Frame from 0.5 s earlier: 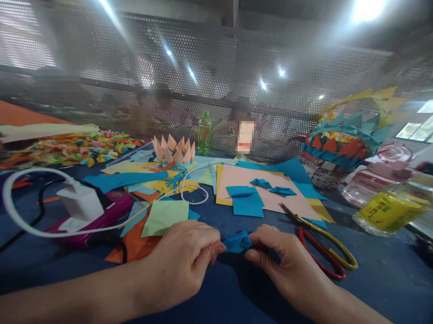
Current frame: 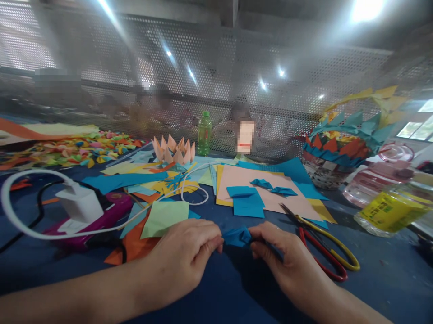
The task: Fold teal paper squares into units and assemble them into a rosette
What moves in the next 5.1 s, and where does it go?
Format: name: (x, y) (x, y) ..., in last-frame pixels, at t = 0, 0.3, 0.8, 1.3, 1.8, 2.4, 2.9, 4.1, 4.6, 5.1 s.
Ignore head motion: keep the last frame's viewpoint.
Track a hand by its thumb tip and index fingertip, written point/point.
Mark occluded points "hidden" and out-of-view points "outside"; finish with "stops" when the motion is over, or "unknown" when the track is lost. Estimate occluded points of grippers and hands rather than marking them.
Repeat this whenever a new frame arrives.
folded teal paper unit: (237, 237) (235, 240) (233, 250) (234, 262) (234, 258) (233, 265) stops
left hand: (218, 236)/(216, 257) (221, 246)/(230, 238) (220, 248)/(228, 242) (222, 261)/(231, 248) (221, 260)/(233, 255) (225, 256)/(230, 261) (221, 256)/(231, 263) (217, 256)/(229, 272) (216, 262)/(227, 282) (213, 265)/(227, 283)
right hand: (251, 241)/(243, 249) (249, 244)/(240, 249) (247, 257)/(236, 255) (243, 260)/(244, 255) (245, 262)/(245, 268) (245, 260)/(241, 262) (245, 264)/(242, 268) (253, 263)/(239, 276) (250, 263)/(240, 278) (256, 268)/(239, 278)

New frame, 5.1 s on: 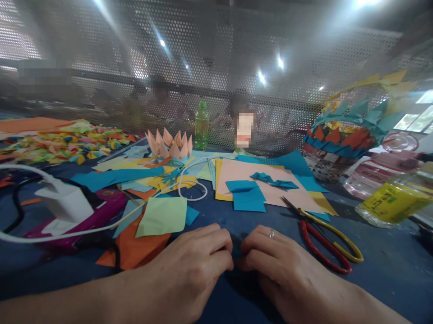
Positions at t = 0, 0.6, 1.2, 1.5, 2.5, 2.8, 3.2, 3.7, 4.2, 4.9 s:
folded teal paper unit: (235, 262) (236, 258) (236, 260) (240, 260) (237, 253) (237, 256) (233, 253) (238, 257) (235, 253) (236, 258)
left hand: (213, 262)/(229, 281) (200, 272)/(226, 282) (209, 269)/(223, 280) (220, 282)/(234, 284) (231, 282)/(239, 279) (230, 272)/(233, 276) (233, 267)/(234, 275) (232, 284)/(237, 281) (231, 275)/(235, 277) (230, 270)/(231, 273)
right hand: (258, 264)/(241, 275) (259, 261)/(246, 278) (263, 258)/(255, 282) (261, 256)/(254, 283) (258, 261)/(252, 284) (257, 263)/(257, 287) (251, 268)/(245, 278) (261, 265)/(255, 284) (255, 268)/(243, 274) (260, 268)/(253, 283)

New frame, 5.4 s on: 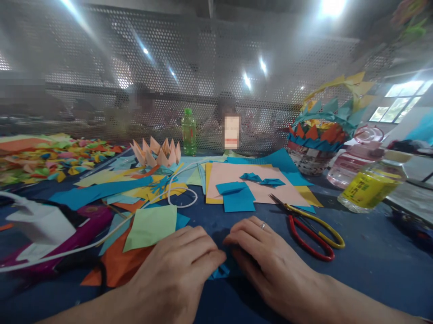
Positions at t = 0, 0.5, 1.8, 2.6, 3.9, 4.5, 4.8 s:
folded teal paper unit: (221, 268) (214, 269) (292, 175) (284, 196) (278, 192) stops
teal paper square: (231, 188) (231, 188) (231, 188) (235, 188) (231, 238) (226, 234) (229, 231)
left hand: (203, 257)/(229, 263) (202, 244)/(228, 243) (206, 235)/(225, 237) (229, 205)/(232, 195) (221, 210)/(232, 211) (234, 237)/(239, 226) (236, 245)/(234, 236)
right hand: (240, 248)/(225, 249) (230, 266)/(224, 252) (284, 173)/(284, 168) (283, 192)/(283, 188) (262, 234)/(242, 239) (236, 227)/(241, 230) (237, 226)/(244, 239)

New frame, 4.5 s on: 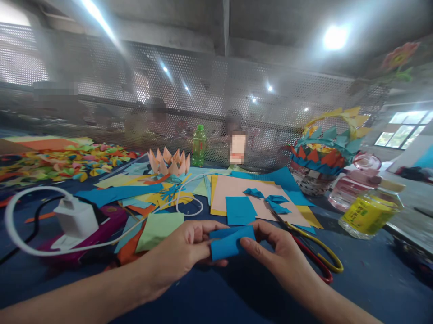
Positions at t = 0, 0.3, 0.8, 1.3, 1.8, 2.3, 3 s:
teal paper square: (231, 243) (234, 241) (234, 247) (231, 252) (230, 244) (231, 244) (228, 247)
left hand: (239, 245)/(243, 237) (241, 253)/(237, 246) (236, 256)/(234, 256) (231, 272)/(230, 258) (226, 258)/(224, 246) (224, 260)/(222, 246) (222, 228)/(225, 223)
right hand: (240, 238)/(244, 242) (241, 238)/(246, 251) (234, 256)/(238, 265) (231, 262)/(244, 278) (239, 245)/(250, 262) (253, 227)/(252, 225) (249, 245)/(248, 260)

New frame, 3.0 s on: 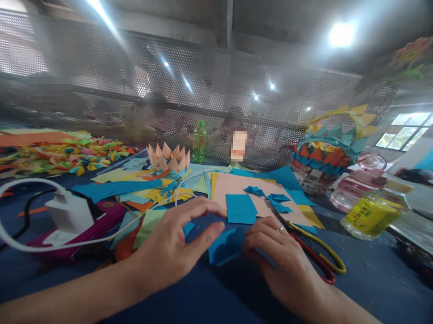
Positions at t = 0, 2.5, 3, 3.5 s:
teal paper square: (228, 246) (229, 260) (230, 259) (230, 255)
right hand: (250, 244)/(249, 260) (232, 288)/(246, 292) (233, 274)/(245, 278) (235, 274)/(245, 277)

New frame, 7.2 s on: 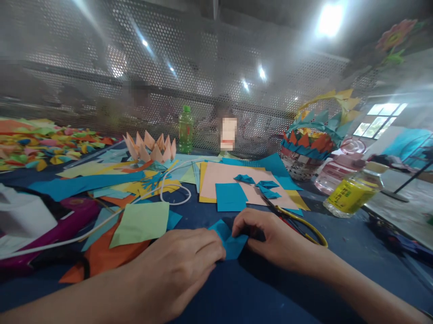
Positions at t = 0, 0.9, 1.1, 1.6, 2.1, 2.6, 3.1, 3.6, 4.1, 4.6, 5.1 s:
teal paper square: (229, 240) (217, 243) (220, 238) (219, 243) (219, 243) (220, 242) (216, 243) (216, 241) (217, 244) (220, 245) (222, 250)
left hand: (203, 262)/(222, 269) (201, 276)/(214, 273) (216, 257)/(210, 267) (212, 249)/(207, 261) (210, 250)/(209, 257) (214, 252)/(216, 271) (227, 290)/(212, 277) (230, 286)/(204, 288) (226, 279)/(202, 287) (221, 268)/(207, 276) (223, 271)/(223, 278)
right hand: (250, 241)/(234, 239) (226, 270)/(231, 268) (223, 266)/(234, 265) (235, 252)/(229, 254) (235, 258)/(231, 258) (234, 258)/(228, 258) (249, 261)/(225, 280) (247, 268)/(216, 281) (252, 264)/(231, 284) (258, 246)/(225, 239) (241, 258)/(235, 266)

